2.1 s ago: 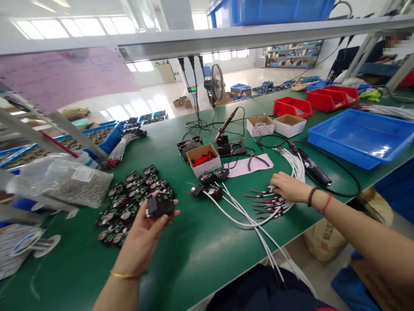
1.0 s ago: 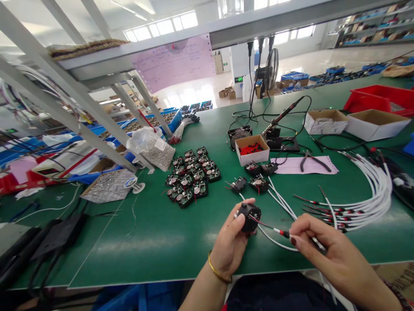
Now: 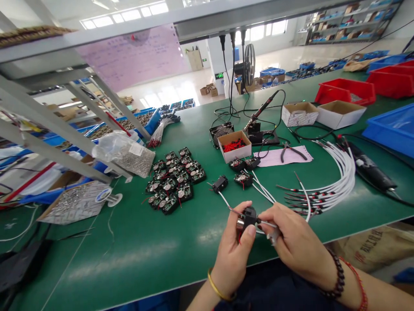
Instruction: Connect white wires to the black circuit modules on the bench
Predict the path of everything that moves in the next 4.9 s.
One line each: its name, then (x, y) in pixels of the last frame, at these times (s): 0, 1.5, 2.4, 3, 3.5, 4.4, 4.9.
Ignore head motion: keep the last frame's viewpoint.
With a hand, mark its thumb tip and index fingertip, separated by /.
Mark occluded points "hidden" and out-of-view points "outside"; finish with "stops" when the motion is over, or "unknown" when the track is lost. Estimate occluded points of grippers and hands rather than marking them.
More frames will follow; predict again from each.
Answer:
black circuit module: (246, 221) (243, 230) (228, 184) stops
black circuit module: (197, 175) (197, 175) (197, 175) (197, 175) (202, 169) (237, 208) (246, 216)
white wire with red-black tip: (279, 229) (295, 245) (274, 222) (270, 218) stops
white wire with red-black tip: hidden hidden hidden (334, 192) (325, 181) (289, 224) (278, 224)
small metal-tipped hand tool: (274, 237) (290, 244) (316, 232) hidden hidden (286, 220) (277, 230)
left hand: (252, 225)/(250, 205) (255, 252)/(259, 220) (231, 193)/(223, 174) (206, 181)/(202, 168) (210, 172)/(204, 159) (241, 213)/(239, 194) (249, 223)/(246, 201)
right hand: (266, 222)/(261, 228) (264, 240)/(252, 252) (309, 235)/(298, 228) (327, 193)/(318, 191) (306, 178)/(303, 179) (265, 215)/(263, 219) (263, 217)/(259, 223)

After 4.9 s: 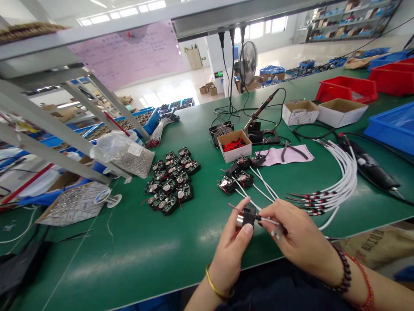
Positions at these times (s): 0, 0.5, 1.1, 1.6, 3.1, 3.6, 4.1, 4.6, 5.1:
black circuit module: (246, 217) (245, 220) (244, 222) (243, 222) (238, 167) stops
black circuit module: (192, 168) (192, 168) (192, 168) (192, 168) hidden (200, 167) (207, 177) (220, 198) (237, 215)
white wire with red-black tip: (279, 225) (278, 226) (276, 227) (284, 232) (279, 208) (279, 208) (279, 208) hidden hidden
white wire with red-black tip: hidden hidden hidden hidden hidden hidden (332, 184) (331, 182) (299, 229)
small metal-tipped hand tool: (278, 232) (276, 226) (271, 234) (278, 229) hidden (350, 199) (338, 207) (323, 218) (302, 233)
left hand: (249, 224)/(247, 201) (249, 228)/(244, 202) (247, 230)/(244, 205) (250, 240)/(246, 205) (213, 168)/(208, 160) (206, 176)/(201, 163) unknown
right hand: (264, 219)/(260, 224) (258, 220)/(258, 228) (263, 222)/(257, 228) (259, 225)/(255, 241) unknown

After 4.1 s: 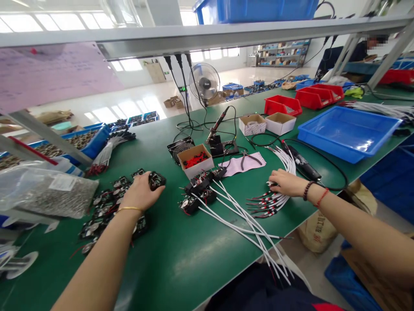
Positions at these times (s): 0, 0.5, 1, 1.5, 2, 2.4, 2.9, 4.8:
black circuit module: (165, 203) (173, 228) (189, 246) (190, 248) (200, 249) (202, 255) (196, 256) (173, 205)
white wire with red-black tip: (285, 184) (282, 183) (251, 243) (247, 244) (236, 247) (240, 249) (236, 251) (224, 242)
small metal-tipped hand tool: (285, 207) (272, 222) (253, 244) (246, 245) (233, 256) (234, 245) (227, 263) (302, 199)
right hand: (268, 187)/(273, 187) (269, 182)/(270, 184) (233, 242)/(231, 247) (227, 243)/(225, 243) (221, 245)/(216, 250) (213, 241)/(221, 262) (212, 247)/(216, 262) (290, 204)/(285, 200)

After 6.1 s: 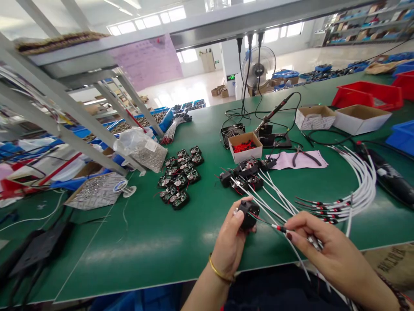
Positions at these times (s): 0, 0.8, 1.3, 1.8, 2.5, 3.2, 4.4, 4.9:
black circuit module: (248, 214) (248, 215) (257, 221) (259, 228) (256, 227) (256, 228) (227, 193) (227, 193)
white wire with red-black tip: (310, 240) (311, 241) (290, 237) (292, 241) (289, 241) (290, 243) (275, 227) (275, 227)
small metal-tipped hand tool: (315, 242) (317, 242) (293, 239) (290, 237) (282, 250) (283, 242) hidden hidden
left hand: (242, 209)/(251, 200) (244, 211)/(249, 201) (258, 223)/(257, 206) (262, 233)/(259, 212) (258, 233)/(257, 213) (258, 236)/(256, 212) (213, 180)/(208, 172) (210, 167)/(203, 165)
right hand: (288, 229)/(284, 234) (289, 230)/(286, 235) (276, 226)/(273, 230) (269, 225)/(272, 241) (269, 226)/(270, 243) (269, 227)/(267, 241) unknown

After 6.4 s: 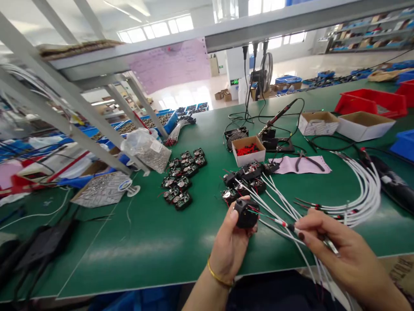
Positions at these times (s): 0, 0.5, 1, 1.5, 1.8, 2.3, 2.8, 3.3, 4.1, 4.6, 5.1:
black circuit module: (246, 213) (245, 215) (243, 217) (241, 213) (244, 217) (257, 223) (261, 227) (261, 228) (259, 231) (254, 233) (256, 237)
white wire with red-black tip: (321, 238) (317, 247) (317, 240) (312, 244) (313, 244) (299, 245) (296, 242) (294, 242) (293, 244) (297, 254) (303, 260)
small metal-tipped hand tool: (329, 244) (329, 252) (326, 245) (317, 246) (318, 243) (301, 247) (296, 250) (294, 258) (287, 260) (298, 257) (307, 267)
left hand: (238, 208)/(249, 198) (238, 210)/(248, 200) (239, 215)/(247, 203) (242, 215)/(237, 198) (241, 218)/(239, 202) (255, 227)/(256, 209) (257, 229)/(260, 213) (262, 234)/(260, 214) (260, 241)/(257, 215) (259, 248)/(259, 217) (262, 258)/(263, 223)
right hand: (302, 230)/(297, 232) (296, 237)/(294, 244) (296, 231)/(293, 238) (291, 234)/(290, 243) (291, 231)/(290, 241) (278, 233)/(277, 240) (277, 232)/(274, 235) (277, 232)/(274, 237) (271, 229)/(268, 242) (273, 244)/(256, 247) (279, 252)/(256, 245)

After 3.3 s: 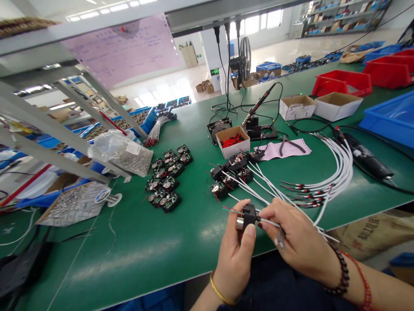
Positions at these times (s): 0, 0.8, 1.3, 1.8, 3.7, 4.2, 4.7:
black circuit module: (246, 219) (246, 221) (240, 224) (243, 228) hidden hidden hidden
black circuit module: (170, 202) (170, 202) (170, 202) (170, 202) (181, 209) (194, 213) (215, 222)
white wire with red-black tip: (279, 225) (278, 227) (282, 236) (288, 241) hidden hidden hidden
small metal-tipped hand tool: (280, 240) (274, 243) (283, 239) (292, 247) hidden hidden hidden
left hand: (250, 223)/(248, 204) (248, 230)/(244, 205) (248, 237)/(245, 207) (251, 246)/(249, 212) (188, 203)/(185, 196) (177, 210)/(197, 190) (205, 220)/(221, 203)
right hand: (264, 218)/(261, 224) (257, 217)/(256, 230) (259, 231)/(245, 236) (265, 237)/(244, 235) (297, 179)/(303, 188) unknown

